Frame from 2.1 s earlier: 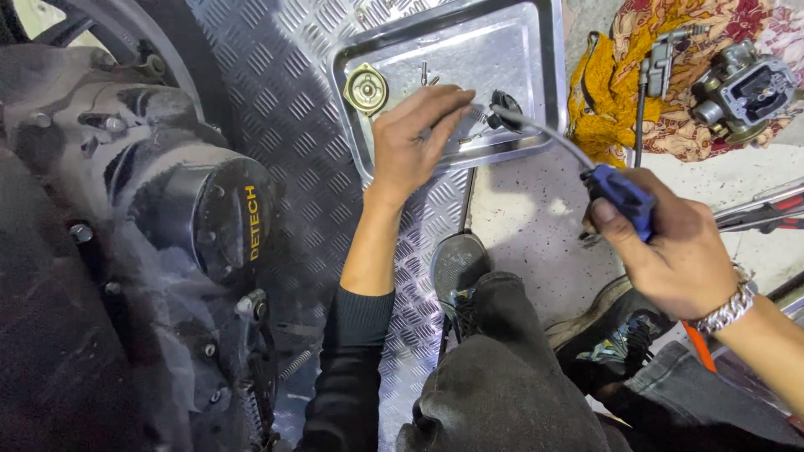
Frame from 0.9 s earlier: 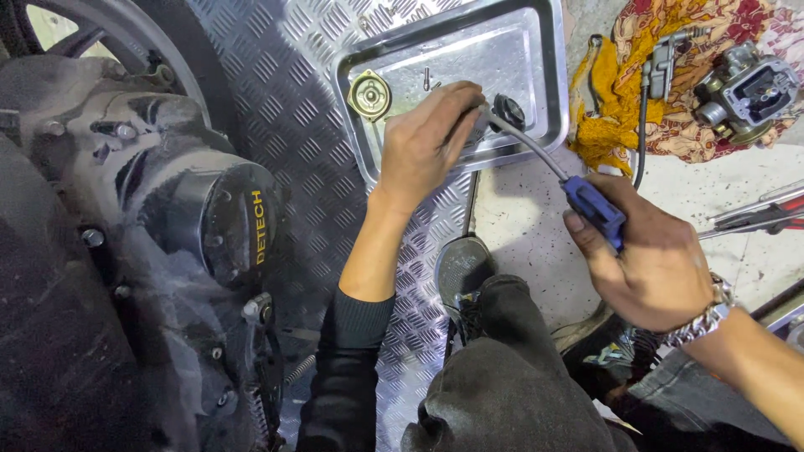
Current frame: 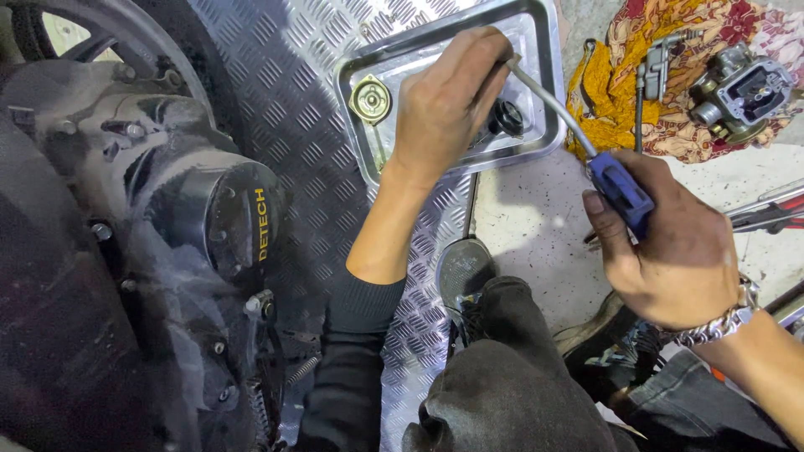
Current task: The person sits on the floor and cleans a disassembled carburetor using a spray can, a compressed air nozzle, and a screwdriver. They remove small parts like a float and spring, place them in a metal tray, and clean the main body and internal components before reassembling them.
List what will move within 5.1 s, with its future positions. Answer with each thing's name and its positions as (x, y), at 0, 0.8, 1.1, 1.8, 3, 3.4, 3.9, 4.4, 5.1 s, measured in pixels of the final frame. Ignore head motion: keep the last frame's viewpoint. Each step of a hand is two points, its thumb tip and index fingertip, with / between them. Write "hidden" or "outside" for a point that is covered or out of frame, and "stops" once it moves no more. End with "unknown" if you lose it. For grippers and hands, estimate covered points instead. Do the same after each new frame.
blue air blow gun: (616, 188) (731, 154) (601, 161) (596, 179) (627, 179) stops
small thin carburetor jet: (510, 58) (586, 30) hidden hidden outside outside outside outside outside
left hand: (509, 63)/(508, 45) (579, 39)/(579, 14) unknown
right hand: (594, 202)/(618, 161) (668, 168)/(707, 130) (571, 187)/(597, 138) (574, 200)/(602, 148) outside (781, 192)/outside outside outside outside

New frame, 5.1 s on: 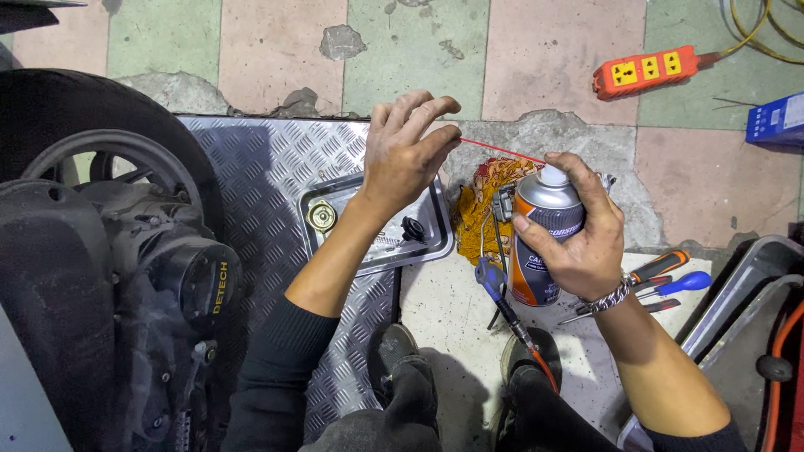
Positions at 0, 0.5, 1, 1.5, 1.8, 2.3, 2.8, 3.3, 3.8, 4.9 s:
blue air blow gun: (489, 276) (489, 276) (489, 276) (489, 276) (489, 276) (486, 273) (511, 236) (515, 235) (520, 237) (508, 239)
orange and black spray can: (545, 236) (544, 236) (542, 235) (680, 153) (683, 167) (682, 177) stops
small thin carburetor jet: (459, 137) (459, 138) (458, 136) (431, 139) (413, 146) (421, 166) (449, 155) (451, 151) (454, 153) (451, 137)
left hand: (462, 131)/(456, 132) (463, 131)/(457, 132) (463, 132)/(455, 133) (431, 142)/(426, 137) (413, 152)/(410, 144) (418, 169)/(415, 164) (445, 160)/(449, 152) (449, 152)/(451, 144) (451, 154)/(452, 147) (446, 136)/(444, 138)
right hand: (514, 219)/(551, 161) (512, 219)/(551, 161) (512, 218)/(548, 160) (657, 137)/(763, 106) (670, 161)/(739, 144) (491, 304)/(501, 266) (503, 255)/(506, 227) (507, 248)/(510, 224) (507, 250)/(510, 229) (501, 253)/(506, 229)

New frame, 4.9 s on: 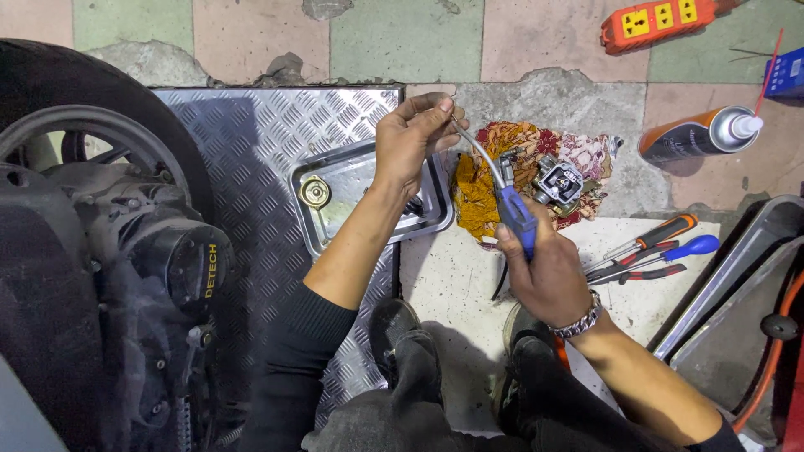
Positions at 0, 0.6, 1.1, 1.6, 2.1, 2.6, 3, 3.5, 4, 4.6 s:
blue air blow gun: (515, 217) (510, 222) (507, 223) (505, 224) (487, 303) (499, 299) stops
metal carburetor body: (558, 182) (558, 182) (558, 182) (558, 182) (558, 182) (569, 181) (574, 184) (546, 218) (550, 213) (597, 208)
small thin carburetor jet: (450, 100) (449, 101) (450, 99) (448, 108) (465, 153) (484, 181) (499, 194) (523, 235) (494, 214) hidden
left hand: (444, 99)/(442, 102) (440, 100)/(433, 112) (440, 102)/(434, 115) (444, 112)/(439, 121) (460, 153)/(452, 154) (483, 182)/(478, 181) (494, 189)/(491, 181) (515, 238)/(519, 231) (488, 220)/(482, 205) (521, 185)/(520, 164)
right hand: (505, 228)/(511, 201) (504, 236)/(514, 210) (501, 237)/(512, 210) (496, 238)/(507, 211) (487, 330)/(495, 288) (538, 201)/(578, 161) (548, 201)/(581, 163) (513, 241)/(540, 197) (523, 231)/(556, 193) (567, 227)/(614, 198)

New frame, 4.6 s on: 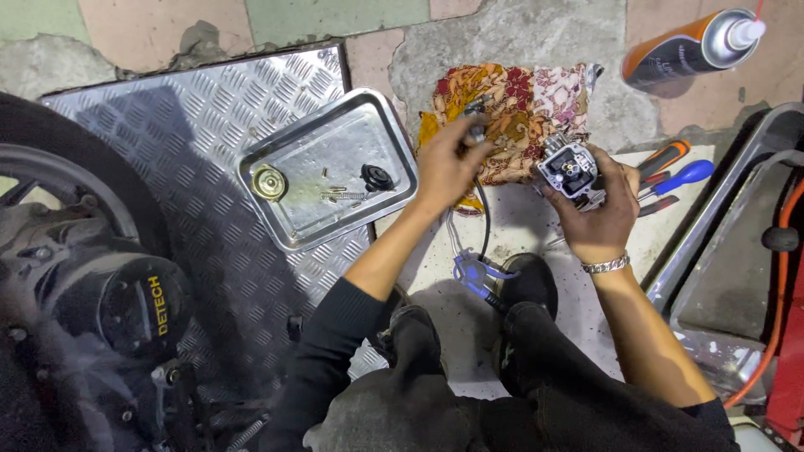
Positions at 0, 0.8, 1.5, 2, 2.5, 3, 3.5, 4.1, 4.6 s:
blue air blow gun: (472, 271) (472, 271) (497, 265) (469, 237) (475, 236) (478, 238) (478, 239) (476, 236) (496, 239)
metal carburetor body: (569, 171) (553, 149) stops
threaded metal jet tube: (335, 188) (335, 188) (336, 164) (376, 142) (378, 142) (386, 146) (392, 151) (394, 153) (372, 140)
left hand: (487, 146)/(482, 123) (330, 198)/(322, 190) (343, 174)/(338, 165) (364, 142)/(374, 137) (373, 146)/(383, 134) (393, 151)/(390, 139) (387, 151)/(391, 142) (392, 156)/(389, 148) (378, 138)/(374, 128)
right hand: (541, 188)/(589, 151) (530, 190)/(563, 167) (486, 279)/(487, 239) (456, 239)/(451, 234) (462, 237)/(456, 228) (465, 239)/(461, 232) (463, 239)/(460, 232) (461, 237)/(464, 225) (483, 243)/(474, 222)

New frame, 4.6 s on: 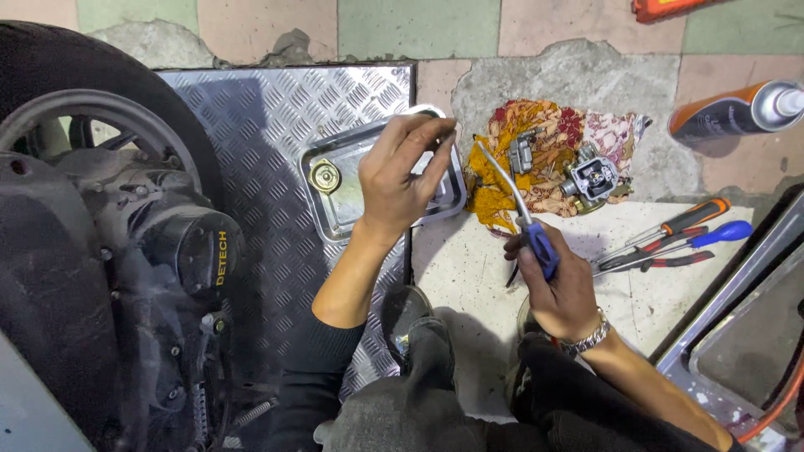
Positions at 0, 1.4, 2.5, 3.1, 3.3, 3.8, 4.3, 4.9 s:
blue air blow gun: (538, 245) (542, 263) (542, 270) (539, 271) (544, 272) (582, 256) (563, 256) (555, 279)
threaded metal jet tube: (456, 127) (649, 31) hidden hidden hidden (512, 137) (492, 150) (496, 183)
left hand: (453, 132)/(453, 121) (623, 96)/(615, 48) unknown
right hand: (523, 249)/(517, 230) (526, 254)/(516, 236) (522, 257)/(510, 252) (519, 258)/(513, 243) (519, 257)/(512, 247) (540, 256)/(536, 242) (530, 260)/(528, 241) (528, 269)/(553, 245)

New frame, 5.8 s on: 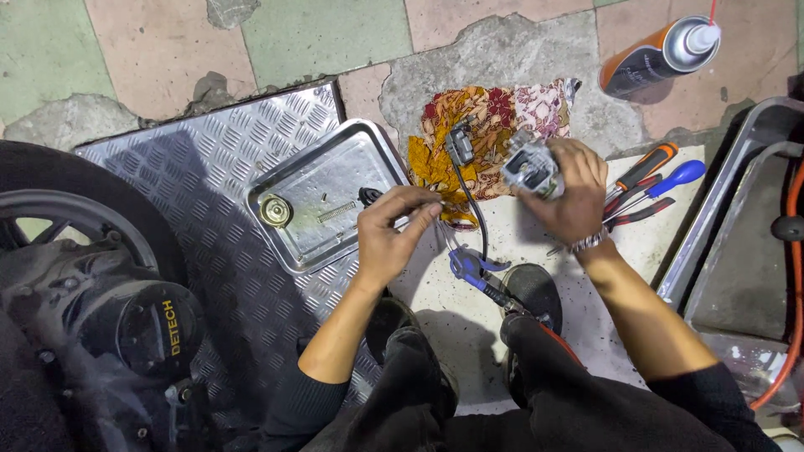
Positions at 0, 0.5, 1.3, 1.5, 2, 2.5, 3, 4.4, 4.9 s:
metal carburetor body: (531, 168) (482, 214) (475, 223) (477, 223) (477, 223) (480, 226) (480, 228) (478, 236) (468, 230)
threaded metal jet tube: (446, 205) (473, 221) (466, 225) (466, 226) (465, 228) (463, 231) hidden hidden hidden
left hand: (439, 210)/(437, 200) (467, 226)/(468, 218) (467, 232)/(465, 213) (470, 234)/(466, 224) (474, 239)/(474, 222) (474, 238)/(470, 217) (472, 236)/(474, 222) (472, 239)/(471, 228) (415, 212)/(446, 195)
right hand: (505, 189)/(542, 148) (464, 236)/(493, 194) (459, 242)/(486, 203) (459, 243)/(485, 204) (460, 243)/(486, 207) (460, 243)/(485, 206) (458, 246)/(485, 208) (456, 252)/(481, 215) (448, 251)/(481, 208)

